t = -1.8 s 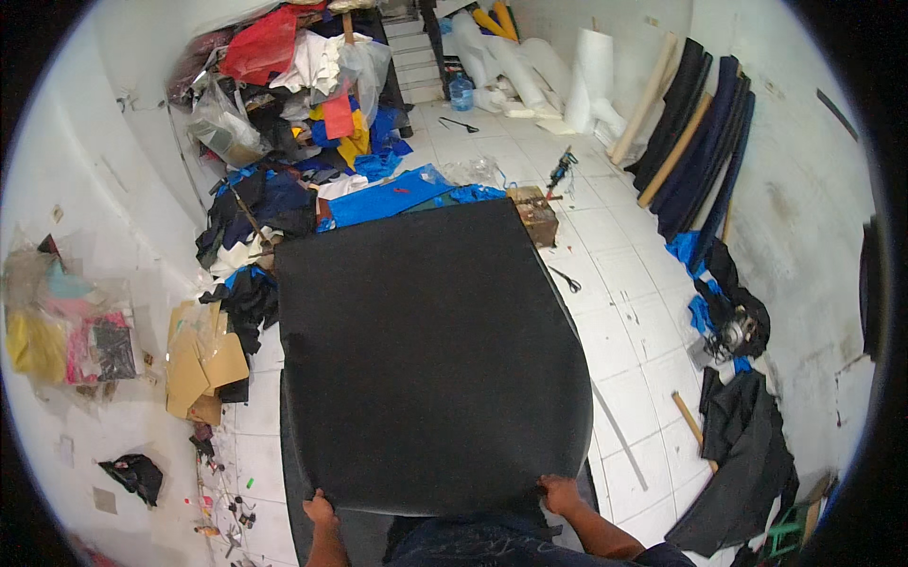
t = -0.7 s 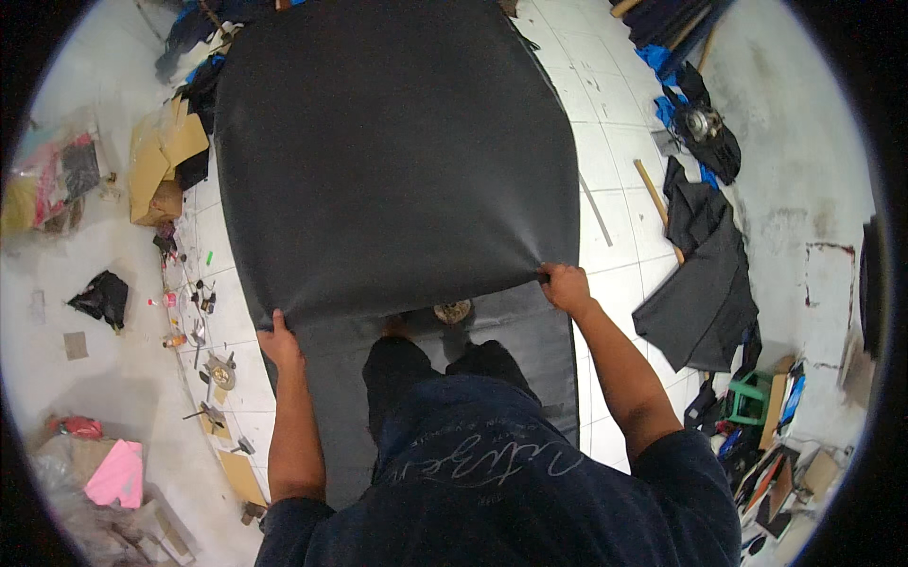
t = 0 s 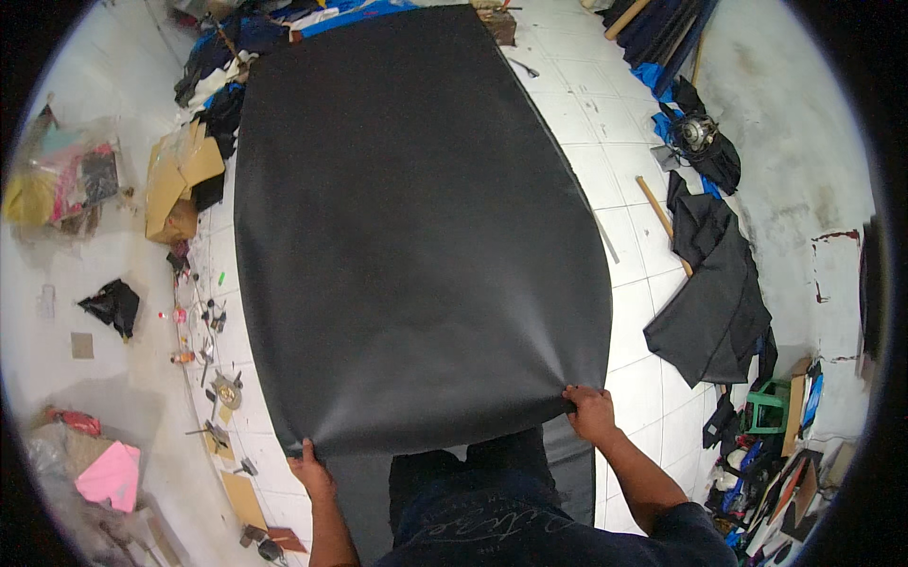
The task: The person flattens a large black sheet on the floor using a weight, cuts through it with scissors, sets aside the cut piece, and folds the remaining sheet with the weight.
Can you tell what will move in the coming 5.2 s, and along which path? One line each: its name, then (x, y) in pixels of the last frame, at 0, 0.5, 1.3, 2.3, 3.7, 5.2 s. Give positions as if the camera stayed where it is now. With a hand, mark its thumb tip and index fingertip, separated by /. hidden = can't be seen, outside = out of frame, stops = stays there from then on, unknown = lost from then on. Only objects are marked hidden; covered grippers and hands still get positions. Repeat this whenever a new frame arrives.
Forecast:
large black vinyl sheet: (414, 234) (420, 244) (403, 206) (426, 237) (441, 247) (437, 251)
red tin can weight: (458, 323) (458, 323) (458, 323) (461, 355) (463, 381) (463, 381)
left hand: (307, 440)/(297, 434) (348, 400)/(351, 403) (353, 343)/(358, 341) (374, 337)/(376, 339) (350, 358)/(351, 368) (353, 367)/(352, 370)
right hand: (571, 413)/(567, 393) (557, 369)/(552, 350) (513, 307)/(514, 296) (459, 358)/(467, 353) (570, 318)/(568, 326) (570, 320)/(582, 320)

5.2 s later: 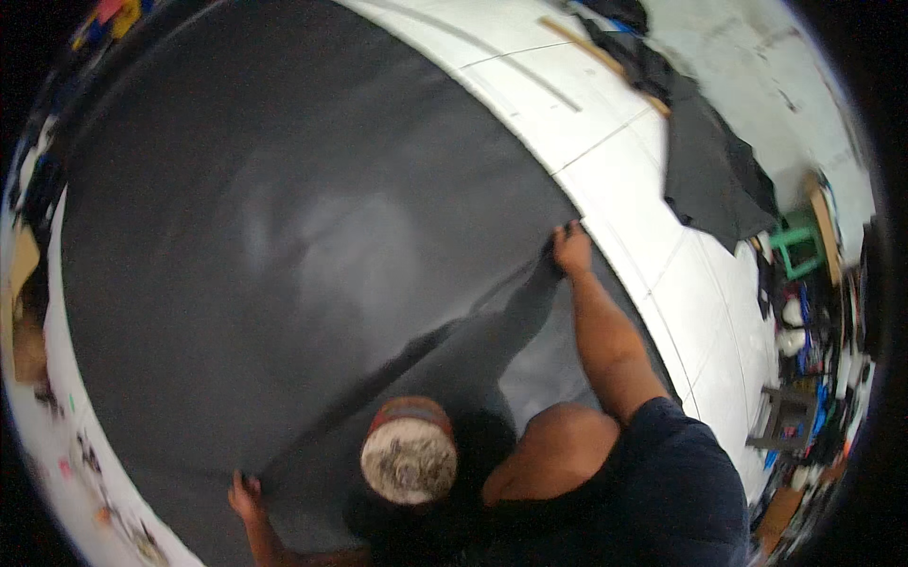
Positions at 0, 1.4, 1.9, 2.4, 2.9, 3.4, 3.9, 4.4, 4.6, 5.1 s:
large black vinyl sheet: (298, 227) (196, 323) (182, 305) (208, 257) (268, 198) stops
red tin can weight: (410, 452) (410, 452) (410, 452) (407, 452) (385, 432) (339, 345) (328, 332) stops
left hand: (232, 470)/(238, 472) (212, 475)/(219, 479) (225, 473)/(213, 480) (288, 448)/(267, 431) (285, 448)/(259, 421) (291, 463)/(264, 432) outside/(434, 536) (343, 542)/(285, 468) (835, 151)/(733, 121) outside
right hand: (556, 224)/(572, 218) (451, 329)/(433, 311) (445, 327)/(428, 315) (412, 443)/(407, 409) (397, 437)/(403, 414) (339, 358)/(352, 331) (596, 473)/(600, 440) (736, 484)/(727, 478) (791, 277)/(778, 291) (796, 215)/(794, 236)

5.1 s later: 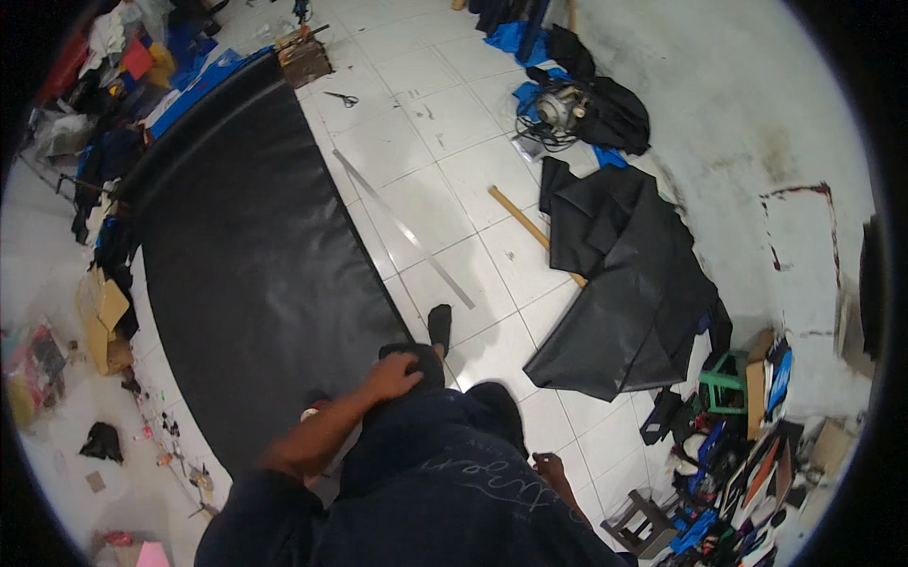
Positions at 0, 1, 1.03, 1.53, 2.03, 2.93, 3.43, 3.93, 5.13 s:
black-handled tailor scissors: (342, 98) (342, 98) (342, 98) (342, 98) (342, 98) (337, 105) (336, 132) (335, 140) (323, 154)
left hand: (424, 374)/(419, 361) (410, 140)/(405, 150) (405, 134)/(401, 144) (371, 98)/(380, 106) (454, 149)/(463, 155) (325, 156)/(315, 159) (325, 157)/(319, 158) (322, 154)/(319, 155) (334, 155)/(324, 157)
right hand: (534, 449)/(538, 454) (479, 106)/(478, 105) (466, 104)/(464, 104) (361, 44)/(359, 45) (341, 43)/(351, 49) (352, 107)/(353, 108) (346, 126)/(355, 123) (344, 138)/(351, 136) (335, 150)/(342, 147)

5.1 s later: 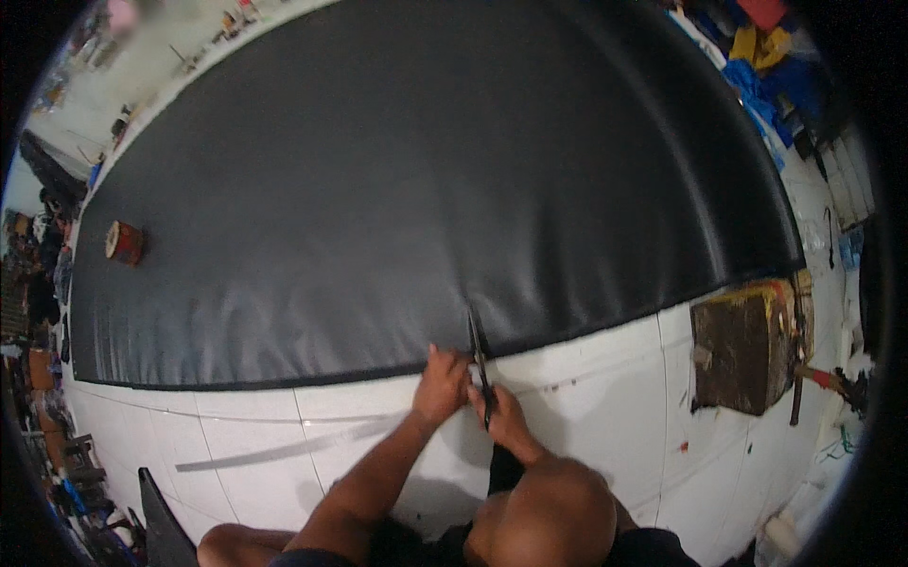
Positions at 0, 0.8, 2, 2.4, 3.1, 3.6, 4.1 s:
black-handled tailor scissors: (480, 361) (479, 342) (470, 272) (463, 254) (446, 185) (448, 182) (448, 172)
left hand: (468, 385)/(469, 359) (469, 391)/(471, 360) (491, 400)/(484, 354) (487, 403)/(487, 361) stops
right hand: (471, 395)/(484, 407) (471, 364)/(474, 376) (460, 293)/(473, 318) (455, 273)/(465, 297) (437, 194)/(451, 220) (438, 186)/(448, 218) (439, 176)/(449, 207)

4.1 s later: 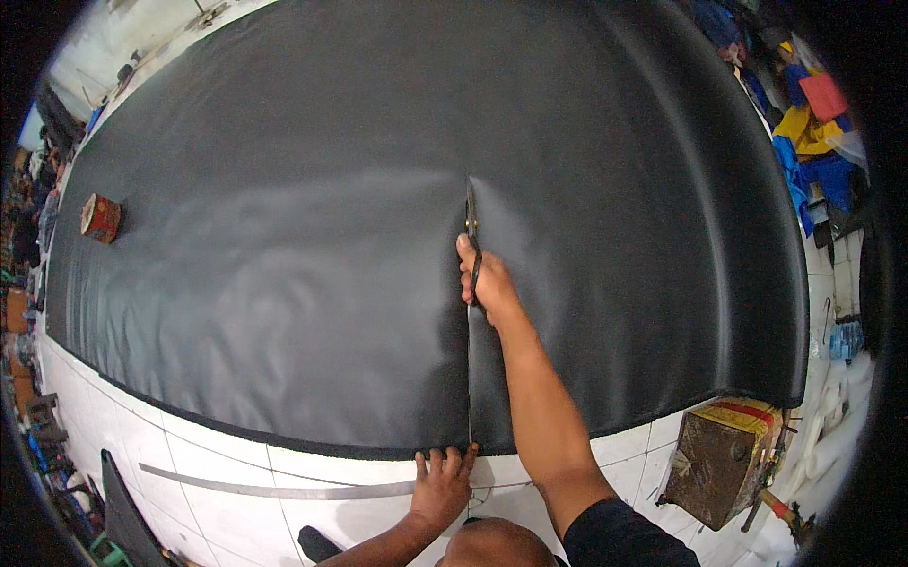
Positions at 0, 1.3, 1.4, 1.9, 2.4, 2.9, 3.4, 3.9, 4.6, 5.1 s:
black-handled tailor scissors: (472, 232) (465, 139) (476, 141) (467, 147) (469, 132) (466, 134) (461, 84) (458, 57) (454, 34) (452, 38)
left hand: (465, 483)/(474, 446) (482, 446)/(450, 400) (484, 317)/(449, 272) (469, 242)/(443, 208) (468, 262)/(442, 227) (469, 266)/(447, 231) (470, 271)/(448, 242) (470, 275)/(449, 238) (470, 274)/(448, 242) (425, 64)/(412, 55)
right hand: (461, 237)/(465, 273) (449, 140)/(456, 170) (463, 144)/(469, 177) (455, 156)/(459, 185) (457, 143)/(463, 171) (452, 146)/(461, 170) (450, 89)/(459, 115) (446, 59)/(452, 83) (445, 32)/(449, 53) (441, 39)/(446, 59)

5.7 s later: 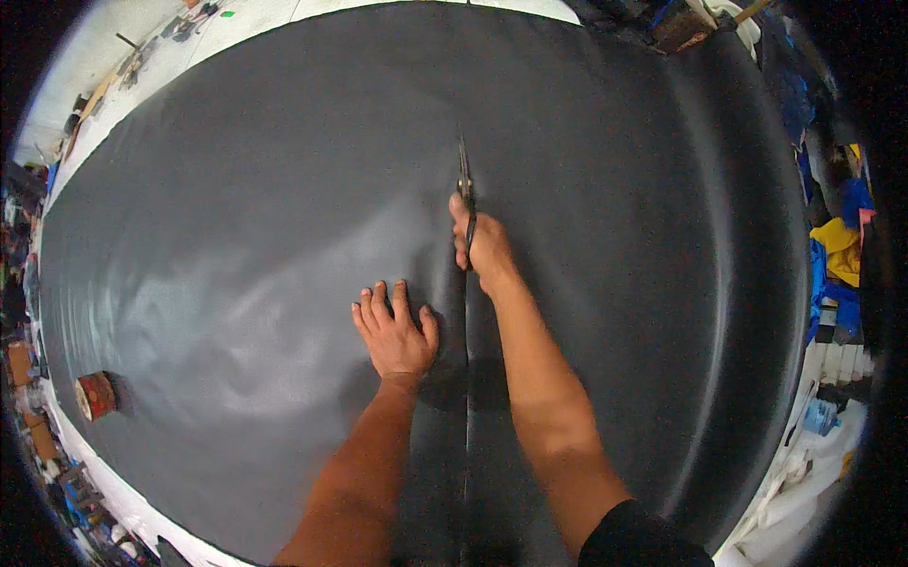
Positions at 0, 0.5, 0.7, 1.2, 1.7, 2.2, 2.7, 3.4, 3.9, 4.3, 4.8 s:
black-handled tailor scissors: (467, 190) (465, 142) (459, 105) (456, 83) (451, 81) (450, 36) (491, 15) (591, 452) (598, 450) outside (540, 566)
left hand: (422, 310)/(398, 283) (421, 315)/(397, 289) (423, 317)/(397, 291) (423, 323)/(398, 296) (423, 324)/(398, 296) (426, 330)/(401, 303) (440, 324)/(418, 301) (433, 303)/(397, 276) (456, 560)/(460, 546) outside outside
right hand: (452, 199)/(457, 234) (450, 143)/(459, 179) (446, 103)/(454, 138) (443, 80)/(448, 116) (435, 77)/(443, 110) (433, 29)/(442, 56) (470, 24)/(464, 47) (564, 464)/(586, 469) (564, 470)/(591, 462) outside outside

